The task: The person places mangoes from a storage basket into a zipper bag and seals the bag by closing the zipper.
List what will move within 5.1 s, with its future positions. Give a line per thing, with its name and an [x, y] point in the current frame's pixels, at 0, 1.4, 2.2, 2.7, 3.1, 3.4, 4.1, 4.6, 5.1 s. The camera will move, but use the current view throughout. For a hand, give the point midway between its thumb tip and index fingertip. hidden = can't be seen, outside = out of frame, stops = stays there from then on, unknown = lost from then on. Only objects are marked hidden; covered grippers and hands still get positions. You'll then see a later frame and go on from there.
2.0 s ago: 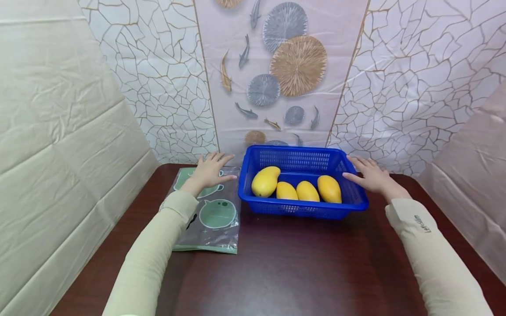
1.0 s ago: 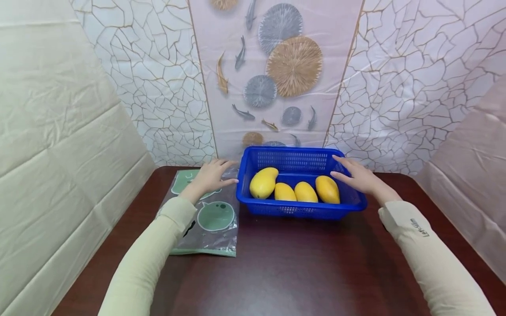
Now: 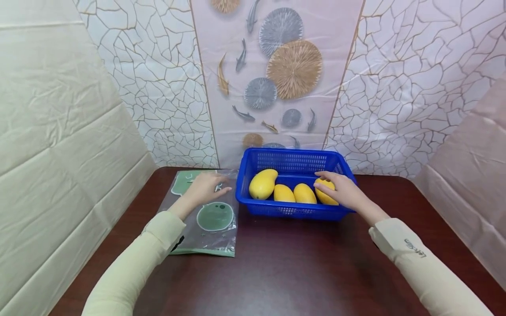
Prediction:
left hand: [235, 186] [215, 220] [212, 240] [209, 247] [207, 251] [207, 247] [210, 235] [213, 229] [214, 213]
right hand: [318, 179] [282, 211] [258, 238] [249, 244] [244, 249] [244, 249] [230, 244] [230, 239] [233, 236]

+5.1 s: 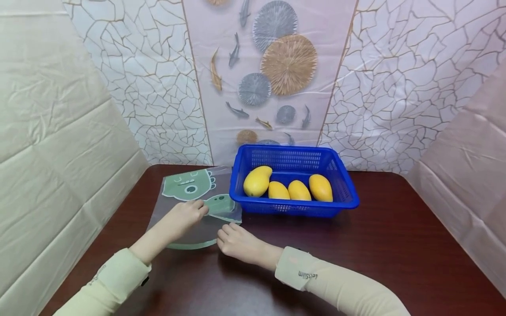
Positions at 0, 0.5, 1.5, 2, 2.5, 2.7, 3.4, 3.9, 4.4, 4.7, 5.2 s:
clear zipper bag with green dinosaur print: [192, 200] [188, 201] [188, 203] [187, 204] [187, 207] stops
left hand: [208, 211] [204, 198] [206, 216] [205, 226] [207, 232] [210, 231] [230, 209] [249, 196] [257, 187] [258, 178] [261, 176]
right hand: [227, 235] [224, 240] [230, 245] [243, 239] [253, 229] [257, 227] [269, 217] [277, 204] [284, 194] [286, 189] [288, 184]

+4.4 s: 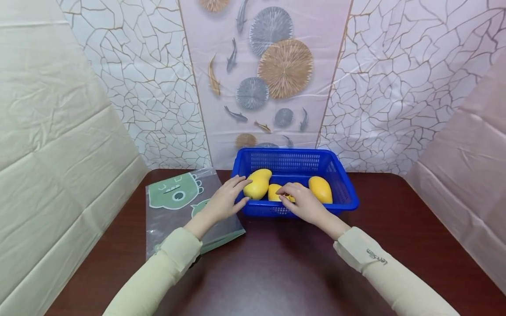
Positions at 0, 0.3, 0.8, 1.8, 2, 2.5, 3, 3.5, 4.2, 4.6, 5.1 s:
left hand: [256, 190] [257, 180] [260, 178] [252, 179] stops
right hand: [283, 196] [285, 191] [287, 186] [277, 173] [274, 169] [264, 175] [261, 175] [262, 179] [259, 188] [261, 185] [264, 178]

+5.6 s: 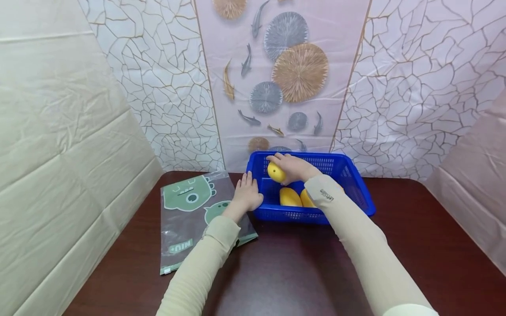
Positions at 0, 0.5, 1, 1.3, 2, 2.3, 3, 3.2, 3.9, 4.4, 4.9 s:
large curved yellow mango: [277, 171] [281, 172] [283, 174] [288, 175] [294, 175] [297, 175] [298, 177] [299, 182] [296, 189] [292, 198] [285, 211]
left hand: [263, 185] [265, 186] [265, 189] [266, 185] [270, 185] [269, 189] [265, 199] [263, 201] [258, 219] [243, 234] [226, 241]
right hand: [279, 172] [283, 174] [286, 175] [291, 174] [301, 177] [305, 177] [307, 179] [308, 183] [307, 190] [304, 199] [298, 213]

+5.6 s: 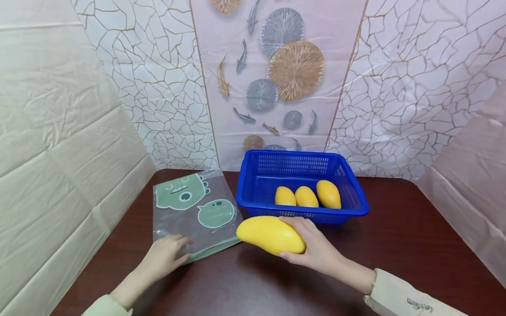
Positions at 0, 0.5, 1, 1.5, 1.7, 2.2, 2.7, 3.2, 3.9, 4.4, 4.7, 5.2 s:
large curved yellow mango: [271, 235] [268, 245] [265, 249] [255, 253] [251, 252] [243, 251] [239, 251] [236, 248] [224, 252] [217, 249] [214, 247] [211, 242]
left hand: [198, 247] [195, 255] [191, 255] [192, 250] [191, 248] [194, 245] [195, 244] [196, 244] [196, 243] [198, 237] stops
right hand: [284, 235] [280, 244] [277, 247] [265, 251] [262, 251] [254, 249] [250, 249] [244, 249] [236, 261] [227, 261] [222, 264] [218, 254]

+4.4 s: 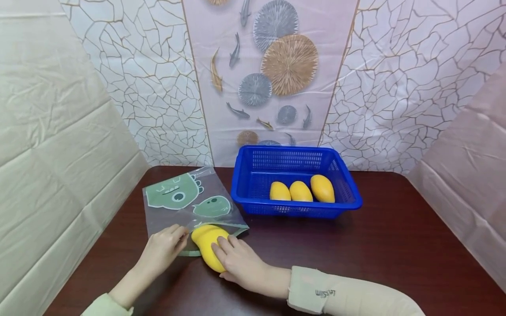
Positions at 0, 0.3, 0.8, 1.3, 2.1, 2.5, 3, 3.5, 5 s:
large curved yellow mango: [212, 246] [209, 243] [206, 239] [201, 233] [191, 219] [192, 212] stops
left hand: [193, 234] [192, 233] [193, 233] [192, 233] [192, 230] [194, 228] [190, 233] [196, 235] [220, 216]
right hand: [222, 258] [217, 261] [213, 251] [213, 247] [207, 239] [206, 232] [214, 245] [224, 248] [253, 221]

